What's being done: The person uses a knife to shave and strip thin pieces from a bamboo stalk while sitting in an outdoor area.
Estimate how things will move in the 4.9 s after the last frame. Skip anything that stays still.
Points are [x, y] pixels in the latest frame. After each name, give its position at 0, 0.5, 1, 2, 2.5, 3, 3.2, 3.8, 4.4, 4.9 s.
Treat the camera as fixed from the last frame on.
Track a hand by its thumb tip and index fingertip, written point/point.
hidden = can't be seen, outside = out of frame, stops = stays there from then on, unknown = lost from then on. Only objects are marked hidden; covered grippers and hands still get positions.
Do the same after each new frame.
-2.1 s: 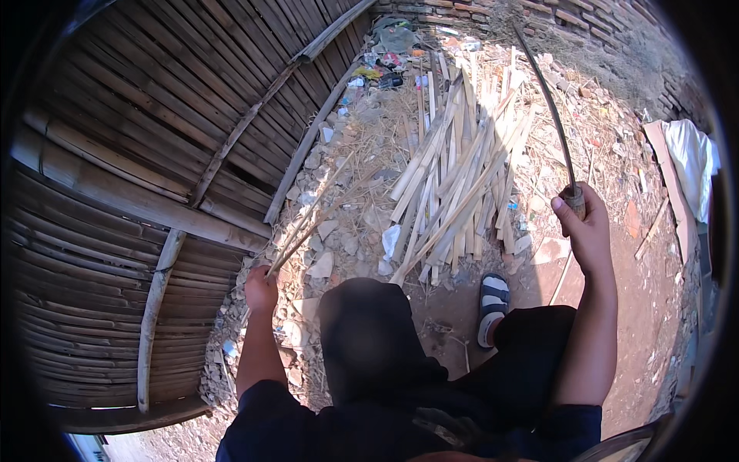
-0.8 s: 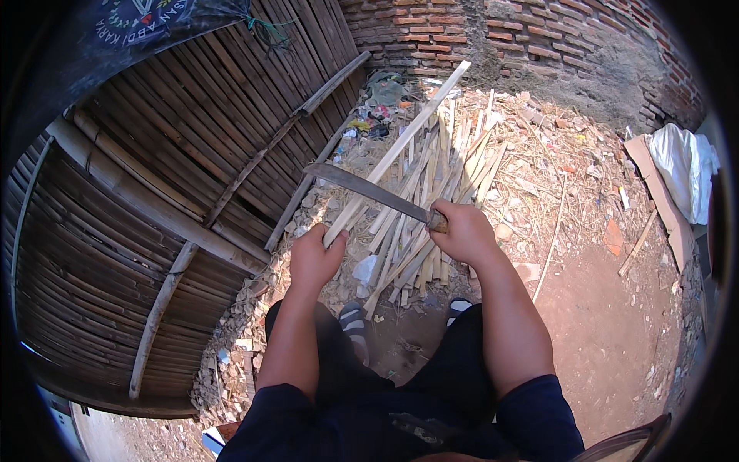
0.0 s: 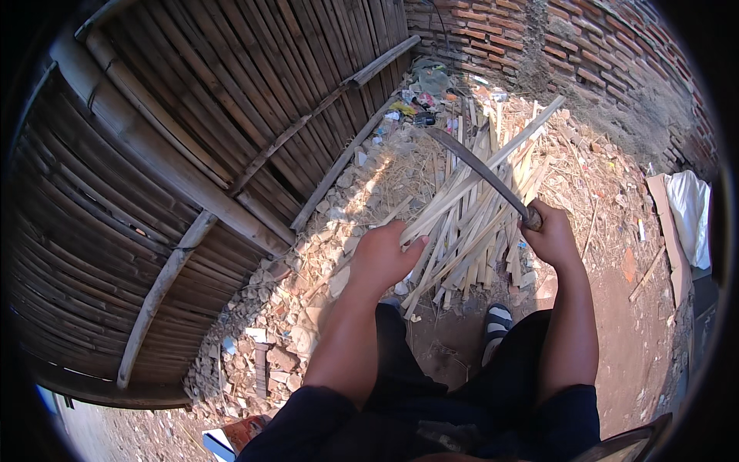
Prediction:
machete with wooden handle: [486, 172] [483, 174] [484, 178] [438, 221] [471, 198] [470, 208] [495, 172] [507, 166] [502, 172] [522, 159]
long pale bamboo strip: [485, 169] [460, 177] [478, 173] [513, 181] [507, 188] [499, 188] [487, 171] [492, 168] [495, 166] [494, 173]
left hand: [425, 241]/[405, 236] [405, 251]/[382, 246] [421, 250]/[400, 242] [450, 248]/[426, 239] [448, 256]/[422, 249] [445, 258]/[419, 255] [437, 252]/[412, 252] [435, 248]/[410, 245] [439, 249]/[414, 249] [438, 251]/[416, 248]
right hand: [523, 227]/[528, 216] [515, 230]/[519, 220] [511, 240]/[516, 228] [493, 255]/[501, 245] [508, 248]/[517, 242] [513, 246]/[527, 232] [521, 226]/[536, 221] [529, 224]/[537, 219] [529, 227]/[538, 218] [535, 219]/[546, 217]

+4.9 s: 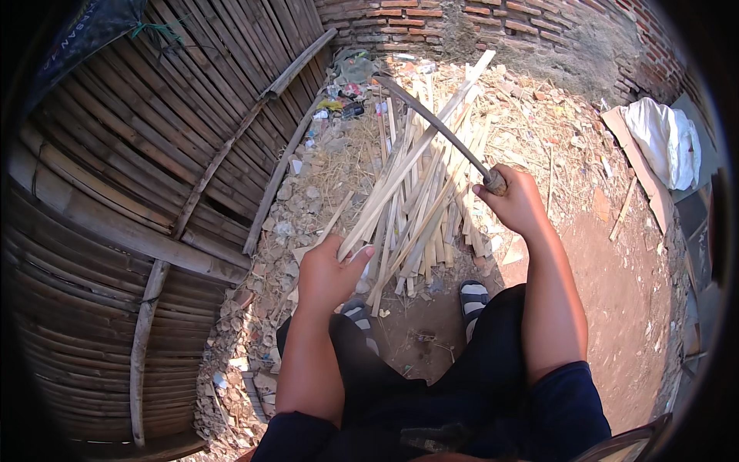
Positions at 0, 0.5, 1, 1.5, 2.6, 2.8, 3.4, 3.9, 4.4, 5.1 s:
machete with wooden handle: [445, 129] [407, 213] [388, 193] [430, 125] [443, 134] [388, 225] [379, 228] [411, 172] [444, 135] [394, 210]
long pale bamboo strip: [415, 152] [415, 185] [387, 161] [405, 138] [415, 154] [416, 160] [412, 156] [411, 146] [414, 152] [415, 154]
left hand: [369, 251]/[348, 253] [367, 268]/[347, 273] [354, 267]/[334, 272] [359, 246]/[339, 244] [367, 256]/[346, 251] [367, 254]/[346, 247] [366, 251]/[344, 243] [369, 252]/[347, 247] stops
right hand: [473, 191]/[487, 185] [467, 233]/[469, 216] [457, 217]/[456, 194] [473, 180]/[484, 172] [485, 187]/[494, 180] [462, 220]/[467, 212] [451, 224]/[457, 215] [467, 205]/[475, 194] [481, 190]/[491, 181] [458, 216]/[467, 200]

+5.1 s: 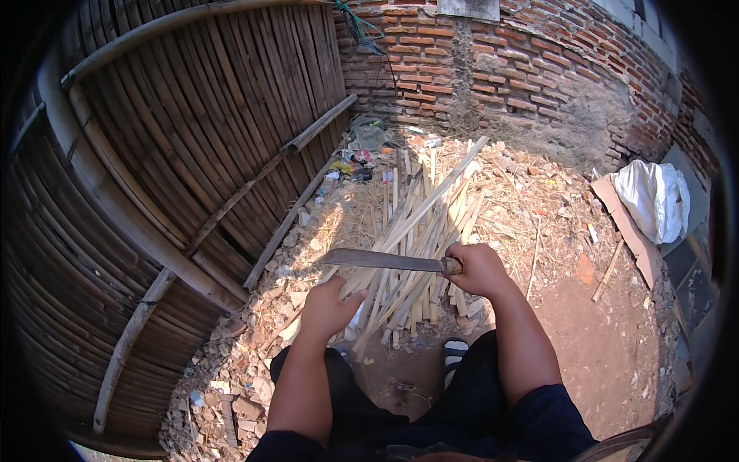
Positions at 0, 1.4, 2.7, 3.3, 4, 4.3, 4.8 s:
machete with wooden handle: [393, 261] [446, 201] [394, 247] [393, 253] [443, 201] [386, 253] [378, 263]
long pale bamboo strip: [415, 216] [413, 222] [414, 203] [414, 208] [421, 222] [433, 217] [434, 213]
right hand: [445, 270]/[454, 257] [467, 251]/[477, 247] [445, 272]/[451, 258] [452, 274]/[455, 259] [469, 253]/[476, 247] [445, 277]/[451, 261] [439, 279]/[447, 268]

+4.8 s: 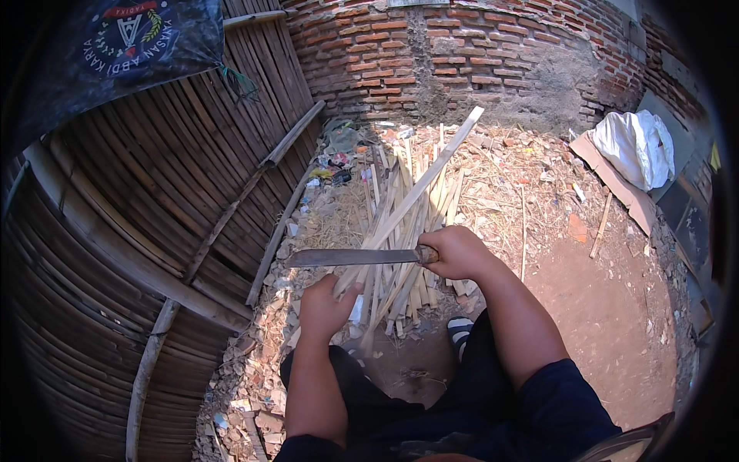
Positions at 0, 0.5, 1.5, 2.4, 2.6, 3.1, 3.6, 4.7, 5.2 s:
machete with wooden handle: [363, 256] [364, 256] [374, 253] [375, 247] [377, 227] [410, 206] [413, 199] [415, 194] [429, 182]
long pale bamboo strip: [408, 200] [393, 205] [392, 207] [376, 201] [365, 200] [386, 206] [385, 205] [405, 208] [399, 214]
left hand: [359, 286]/[343, 286] [350, 289]/[334, 286] [351, 288]/[335, 287] [341, 287]/[327, 289] [337, 287]/[323, 290] [352, 288]/[334, 288] [353, 292]/[336, 288] [364, 289]/[349, 285] [360, 290]/[343, 288]
right hand: [423, 262]/[430, 249] [422, 262]/[423, 247] [430, 265]/[431, 248] [429, 263]/[436, 247] [427, 255]/[436, 243] [449, 242]/[457, 230] [452, 241]/[457, 227] [453, 234]/[458, 223] [459, 225]/[466, 216]

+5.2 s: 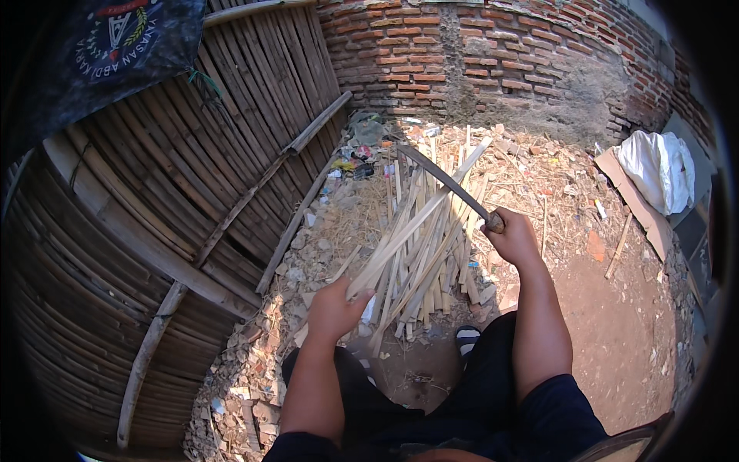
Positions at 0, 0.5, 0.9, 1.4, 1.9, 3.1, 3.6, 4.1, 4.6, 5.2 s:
machete with wooden handle: [454, 186] [440, 204] [404, 249] [412, 227] [432, 203] [425, 213] [434, 197] [444, 194] [431, 201] [434, 197]
right hand: [481, 233]/[488, 224] [474, 246]/[483, 234] [458, 263]/[464, 249] [460, 256]/[465, 245] [467, 246]/[474, 235] [464, 251]/[472, 240] [466, 242]/[474, 233] [465, 239]/[475, 233] [461, 246]/[470, 238] [467, 241]/[478, 234]

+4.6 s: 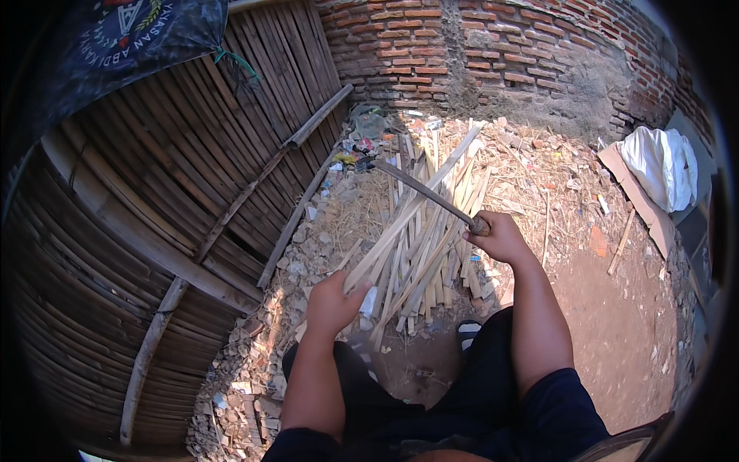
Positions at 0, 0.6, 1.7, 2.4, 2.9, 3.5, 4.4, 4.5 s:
machete with wooden handle: [432, 194] [434, 190] [407, 224] [420, 200] [409, 218] [428, 206] [399, 243] [397, 247]
right hand: [462, 241]/[471, 232] [468, 235]/[479, 228] [455, 249]/[464, 237] [458, 239]/[467, 231] [456, 247]/[465, 237] [468, 246]/[476, 235] [452, 259]/[460, 243] [451, 262]/[458, 246]

